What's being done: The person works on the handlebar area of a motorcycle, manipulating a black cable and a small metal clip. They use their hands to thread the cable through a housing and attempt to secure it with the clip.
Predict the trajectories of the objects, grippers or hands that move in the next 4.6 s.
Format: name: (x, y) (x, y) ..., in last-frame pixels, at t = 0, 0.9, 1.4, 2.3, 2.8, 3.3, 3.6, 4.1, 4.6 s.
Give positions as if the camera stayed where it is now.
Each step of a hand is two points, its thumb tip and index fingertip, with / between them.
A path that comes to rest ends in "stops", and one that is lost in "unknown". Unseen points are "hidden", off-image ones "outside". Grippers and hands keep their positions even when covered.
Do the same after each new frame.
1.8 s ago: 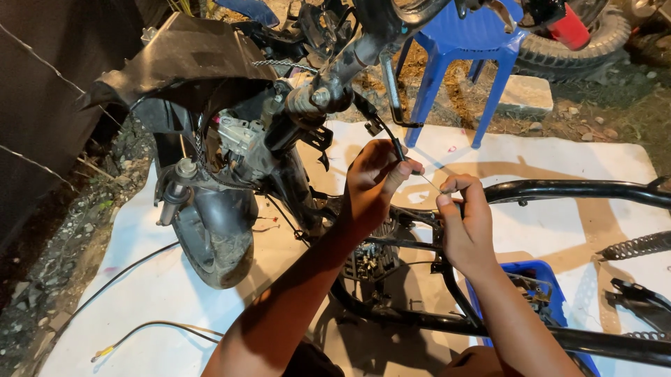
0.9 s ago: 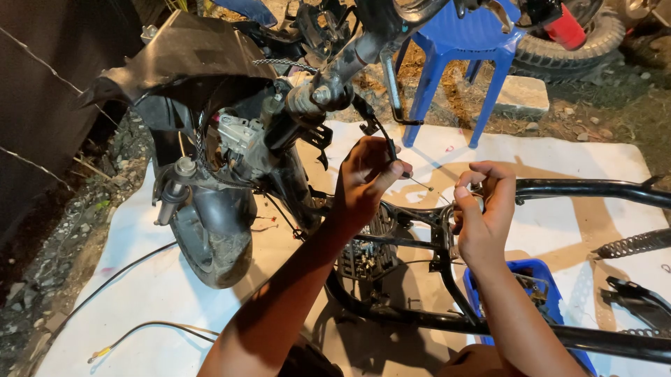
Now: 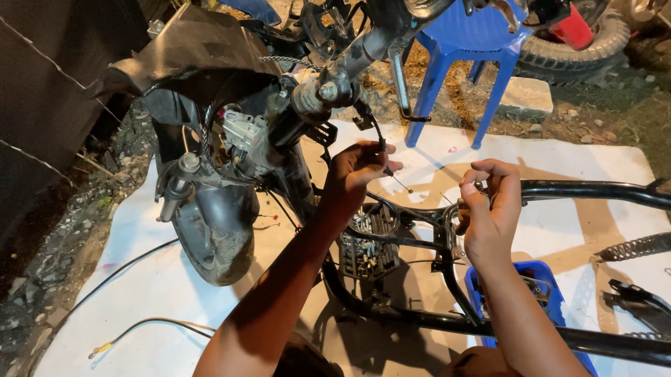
black control cable with rubber boot and curved end: (363, 110) (363, 114) (356, 119) (351, 121) (342, 127) (341, 122) (349, 131) (370, 152) (366, 150)
small black lever bracket: (363, 123) (363, 123) (363, 123) (363, 123) (363, 123) (331, 163) (350, 170) (376, 188) (376, 187)
pliers with red and grey handles: (471, 204) (464, 210) (457, 213) (437, 233) (415, 186) (399, 176) (398, 182) (410, 196) (404, 172)
left hand: (380, 163)/(390, 151) (386, 170)/(391, 169) (388, 180)/(393, 182) (381, 179)/(388, 186) (376, 189)/(381, 196) (369, 183)/(379, 191) (365, 183)/(375, 187) (373, 182)/(381, 178) (374, 182)/(376, 183)
right hand: (468, 186)/(480, 168) (456, 188)/(463, 174) (441, 192)/(446, 178) (461, 173)/(419, 188) (384, 139)/(370, 134) (348, 131)/(345, 135) (359, 135)/(348, 145) (382, 153)/(373, 160) (373, 165)/(371, 157)

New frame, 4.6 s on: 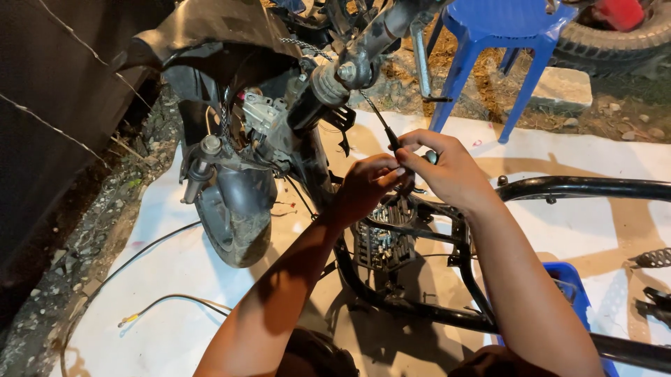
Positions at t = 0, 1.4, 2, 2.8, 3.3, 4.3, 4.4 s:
small black lever bracket: (407, 176) (428, 167) (426, 170) (424, 168) (424, 165) (429, 143) (436, 137)
pliers with red and grey handles: (432, 163) (446, 178) (448, 179) (444, 174) (441, 178) (460, 160) (451, 162)
left hand: (399, 173)/(401, 175) (407, 175)/(400, 175) (406, 170)/(404, 160) (402, 171)/(402, 167) (408, 183)/(402, 181) (407, 179)/(400, 172) (409, 179)/(402, 172)
right hand: (399, 155)/(397, 147) (407, 146)/(401, 141) (407, 147)/(400, 141) (404, 145)/(401, 138) (404, 146)/(397, 140) (428, 151)/(419, 144) (439, 136)/(425, 136)

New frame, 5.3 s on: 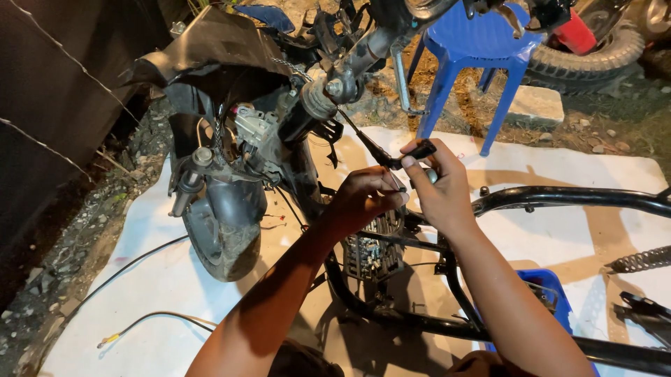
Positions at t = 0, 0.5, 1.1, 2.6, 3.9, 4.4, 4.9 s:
black control cable with rubber boot and curved end: (373, 148) (376, 141) (379, 143) (393, 162) (383, 147) (379, 142) (379, 142)
small black lever bracket: (415, 154) (420, 149) (423, 149) (428, 190) (422, 157) (412, 166) (406, 176)
pliers with red and grey handles: (430, 180) (431, 185) (435, 186) (450, 205) (438, 181) (425, 196) (408, 206)
left hand: (401, 199)/(394, 201) (397, 199)/(387, 193) (394, 199)/(394, 193) (403, 192)/(390, 175) (376, 133)/(393, 137) (371, 135)/(391, 140) (366, 131)/(383, 135)
right hand: (405, 162)/(406, 154) (410, 155)/(410, 148) (414, 157)/(412, 150) (418, 193)/(422, 180) (410, 162)/(413, 157) (412, 166)/(401, 164) (414, 184)/(396, 174)

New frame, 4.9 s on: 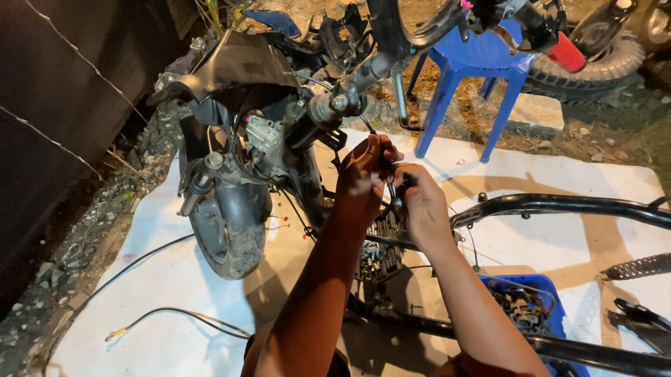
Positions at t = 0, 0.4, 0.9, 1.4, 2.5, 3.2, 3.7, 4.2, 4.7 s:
black control cable with rubber boot and curved end: (382, 149) (381, 149) (388, 148) (381, 150) (400, 147) (403, 142) (408, 141) (438, 132) (455, 109)
small black lever bracket: (407, 181) (417, 183) (418, 189) (405, 192) (426, 175) (417, 187) (425, 189) (467, 146) (504, 119)
pliers with red and grey handles: (408, 210) (399, 215) (402, 217) (395, 214) (452, 217) (458, 218) (473, 235) (499, 199) (491, 189)
left hand: (369, 138)/(385, 142) (372, 137)/(389, 145) (383, 136)/(396, 147) (377, 137)/(391, 149) (404, 152)/(409, 150) (413, 142)/(414, 149) (407, 137)/(418, 149) (433, 126)/(445, 127) (464, 112)/(469, 105)
right hand: (414, 189)/(397, 179) (433, 182)/(403, 186) (428, 198)/(405, 191) (409, 199)/(392, 191) (433, 191)/(448, 180) (458, 185)/(460, 188) (459, 200)/(465, 202) (497, 165)/(498, 175) (525, 148)/(523, 138)

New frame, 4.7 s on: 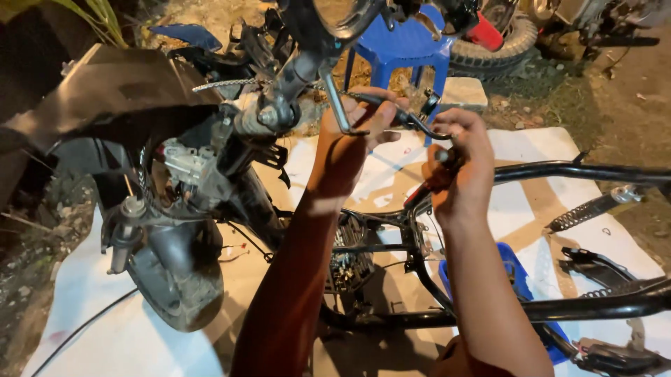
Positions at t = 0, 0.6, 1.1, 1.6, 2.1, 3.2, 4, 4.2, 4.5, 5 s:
black control cable with rubber boot and curved end: (377, 103) (380, 104) (378, 103) (384, 108) (380, 110) (385, 112) (383, 109) (375, 115) (372, 128) (371, 130)
small black lever bracket: (427, 106) (437, 105) (437, 106) (432, 109) (409, 127) (416, 120) (410, 116) (401, 124) (397, 136) (398, 137)
pliers with red and grey handles: (431, 177) (409, 177) (408, 182) (410, 189) (434, 162) (443, 155) (445, 158) (437, 162) (436, 164) (429, 160)
left hand: (387, 105)/(391, 96) (388, 109)/(393, 97) (383, 106)/(393, 98) (377, 103)/(388, 103) (375, 101)/(388, 107) (381, 107)/(392, 128) (397, 129)/(397, 91) (397, 132)/(400, 97) (401, 140)/(386, 126) (396, 143)/(380, 136)
right hand: (453, 131)/(449, 121) (416, 135)/(430, 112) (416, 133)/(431, 113) (429, 126)/(422, 120) (416, 130)/(412, 125) (423, 117)/(408, 140) (418, 126)/(408, 129) (405, 137)/(406, 138) (403, 142)/(402, 141) (404, 137)/(399, 143)

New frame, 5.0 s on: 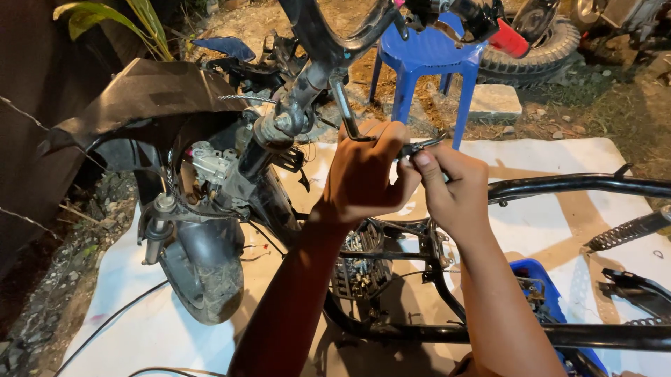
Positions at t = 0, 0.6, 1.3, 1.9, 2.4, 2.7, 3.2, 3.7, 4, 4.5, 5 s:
black control cable with rubber boot and curved end: (386, 146) (386, 141) (383, 140) (417, 153) (443, 163) (447, 163) (449, 154) (418, 149) (417, 138) (405, 145) (419, 146)
small black lever bracket: (412, 153) (418, 146) (527, 148) (530, 169) (532, 263) hidden hidden hidden hidden hidden hidden
pliers with red and grey handles: (445, 177) (450, 172) (528, 188) (563, 201) hidden hidden hidden (490, 185) (481, 192) (455, 187) (472, 179)
left hand: (409, 159)/(393, 152) (400, 157)/(396, 140) (401, 150)/(396, 148) (438, 166)/(432, 154) (459, 185)/(458, 168) (433, 172)/(474, 130) (454, 171)/(456, 145) (427, 161)/(421, 144) (401, 144)/(414, 131) (397, 142)/(397, 140) (403, 146)/(410, 139)
right hand: (419, 153)/(414, 159) (427, 145)/(422, 161) (555, 153)/(531, 170) (545, 178)/(533, 182) (532, 258)/(540, 266) (535, 279)/(553, 289) (536, 232)/(536, 226) (447, 167)/(458, 149) (450, 155)/(455, 145) (433, 159)/(434, 150) (445, 153)/(448, 136)

